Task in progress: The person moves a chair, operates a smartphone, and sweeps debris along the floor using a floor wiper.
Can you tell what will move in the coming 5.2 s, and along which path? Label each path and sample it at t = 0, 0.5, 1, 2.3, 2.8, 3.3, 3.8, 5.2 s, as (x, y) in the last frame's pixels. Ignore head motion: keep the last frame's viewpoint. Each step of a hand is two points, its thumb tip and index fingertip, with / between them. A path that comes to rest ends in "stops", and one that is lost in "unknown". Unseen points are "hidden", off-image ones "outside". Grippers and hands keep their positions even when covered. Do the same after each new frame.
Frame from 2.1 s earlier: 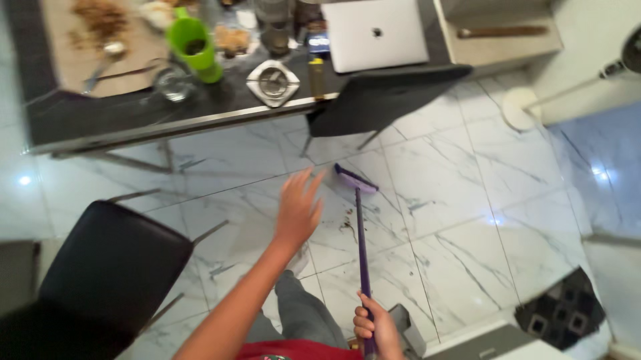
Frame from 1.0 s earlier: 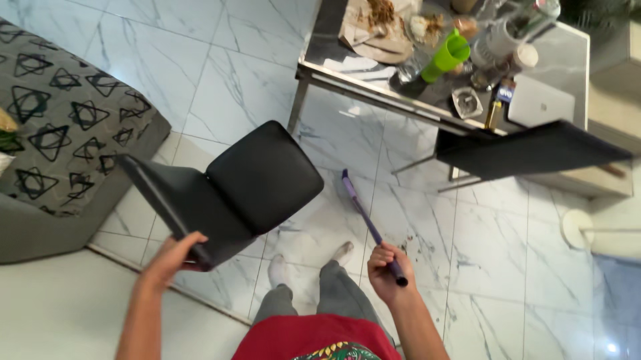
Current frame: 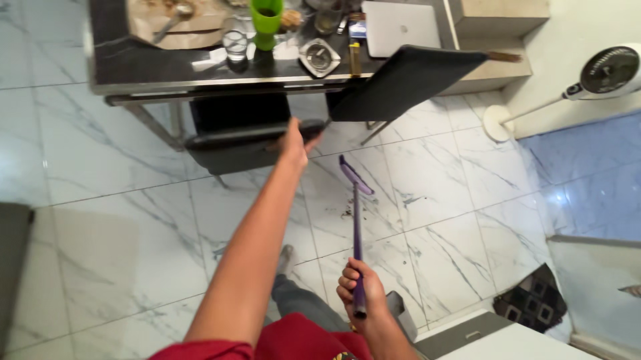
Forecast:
purple broom: (358, 232) (355, 223) (160, 244) outside outside outside outside outside
black leather dining chair: (245, 132) (235, 92) stops
left hand: (298, 118)/(305, 125) (283, 124)/(271, 124) (108, 283)/(119, 272) outside outside outside outside outside
right hand: (352, 260)/(357, 272) (358, 252)/(359, 260) (170, 260)/(181, 259) outside outside outside outside outside

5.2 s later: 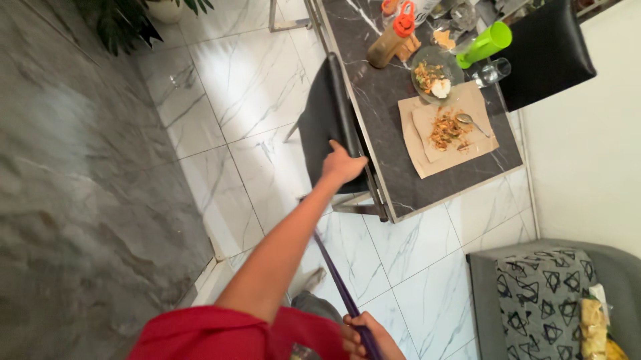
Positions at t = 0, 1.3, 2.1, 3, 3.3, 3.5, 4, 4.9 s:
purple broom: (335, 275) (325, 228) (288, 246) (272, 187) (253, 190) (273, 207) (284, 142) (260, 251)
left hand: (365, 159)/(325, 140) (283, 306)/(277, 295) outside (232, 286)/(231, 275) (221, 256)/(219, 247) (219, 235)/(218, 228) (233, 220)/(232, 214) (207, 259)/(210, 249)
right hand: (354, 320)/(350, 323) (332, 236)/(341, 236) (303, 253)/(305, 249) (283, 192)/(288, 192) (261, 198)/(266, 194) (291, 206)/(294, 204) (293, 152)/(292, 152) (276, 255)/(277, 250)

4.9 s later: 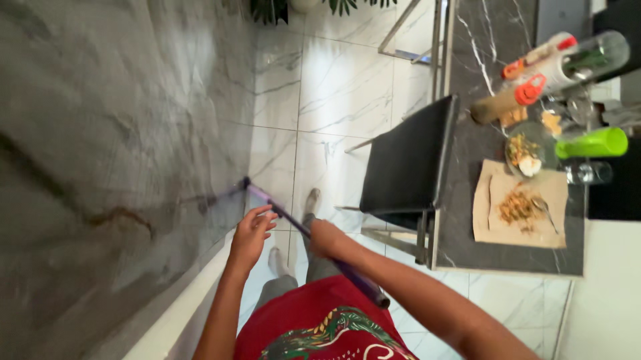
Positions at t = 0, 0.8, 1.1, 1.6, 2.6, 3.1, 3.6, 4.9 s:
purple broom: (303, 231) (348, 117) (336, 129) (343, 88) (327, 52) (362, 49) (364, 38) (397, 56)
left hand: (268, 214)/(271, 207) (291, 121)/(292, 121) (299, 102)/(300, 101) (264, 92)/(267, 92) (270, 35)/(271, 40) (288, 10)/(288, 17) outside outside
right hand: (316, 240)/(317, 237) (354, 125)/(357, 125) (347, 135)/(352, 139) (345, 103)/(350, 100) (329, 59)/(332, 62) (368, 58)/(371, 60) (366, 46)/(368, 48) (394, 60)/(390, 64)

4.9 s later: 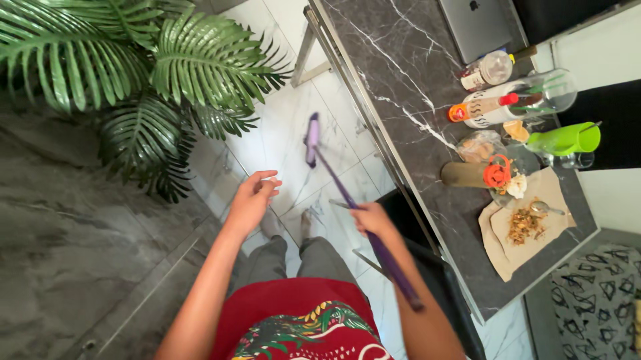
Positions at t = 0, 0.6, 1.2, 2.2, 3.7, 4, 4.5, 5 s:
purple broom: (350, 202) (328, 190) (340, 150) (340, 224) (303, 180) (334, 195) (369, 224) (308, 154)
left hand: (272, 182)/(277, 174) (253, 186)/(258, 179) (253, 190)/(257, 183) (247, 170)/(253, 163) (262, 180)/(269, 172) (270, 174)/(274, 168) (258, 178)/(263, 170) (246, 183)/(251, 174)
right hand: (351, 212)/(348, 213) (327, 196)/(331, 197) (334, 181)/(345, 168) (335, 232)/(352, 242) (310, 194)/(308, 197) (343, 222)/(349, 229) (360, 253)/(365, 257) (318, 165)/(320, 169)

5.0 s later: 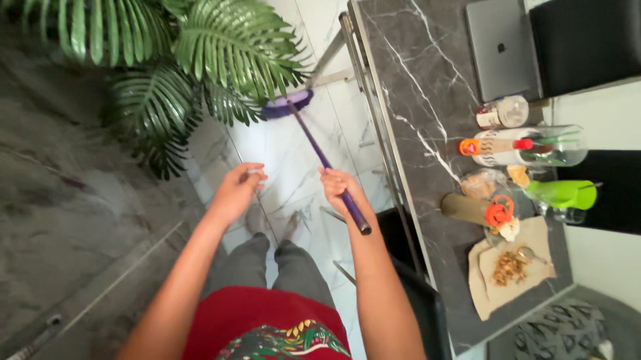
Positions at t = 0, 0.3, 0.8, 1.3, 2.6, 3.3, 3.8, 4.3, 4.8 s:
purple broom: (322, 158) (325, 143) (320, 142) (320, 206) (334, 89) (285, 133) (347, 60) (331, 32) outside
left hand: (257, 175)/(263, 167) (257, 180)/(262, 173) (260, 184)/(266, 177) (232, 164)/(238, 157) (210, 134)/(210, 127) (206, 157)/(205, 149) (239, 102)/(238, 96) outside outside
right hand: (330, 171)/(333, 175) (333, 153)/(321, 152) (328, 152)/(313, 151) (332, 228)/(326, 236) (336, 101)/(343, 106) (298, 135)/(304, 139) (345, 67)/(356, 74) (340, 42)/(340, 49) outside/(333, 6)

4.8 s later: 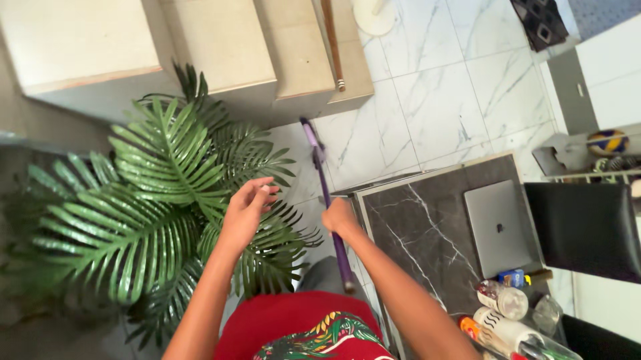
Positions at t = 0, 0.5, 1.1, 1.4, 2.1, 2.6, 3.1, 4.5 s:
purple broom: (327, 200) (310, 196) (359, 172) (345, 196) (403, 144) (353, 206) (385, 170) (421, 153)
left hand: (265, 190)/(272, 182) (270, 163)/(279, 158) (265, 155)/(271, 149) (285, 149)/(290, 144) (297, 134)/(299, 128) (299, 136)/(303, 131) (272, 151)/(277, 145) (331, 120)/(331, 117)
right hand: (333, 213)/(335, 217) (307, 199)/(311, 203) (357, 181)/(362, 185) (345, 200)/(347, 203) (401, 155)/(405, 162) (358, 208)/(360, 211) (386, 177)/(391, 185) (421, 164)/(423, 167)

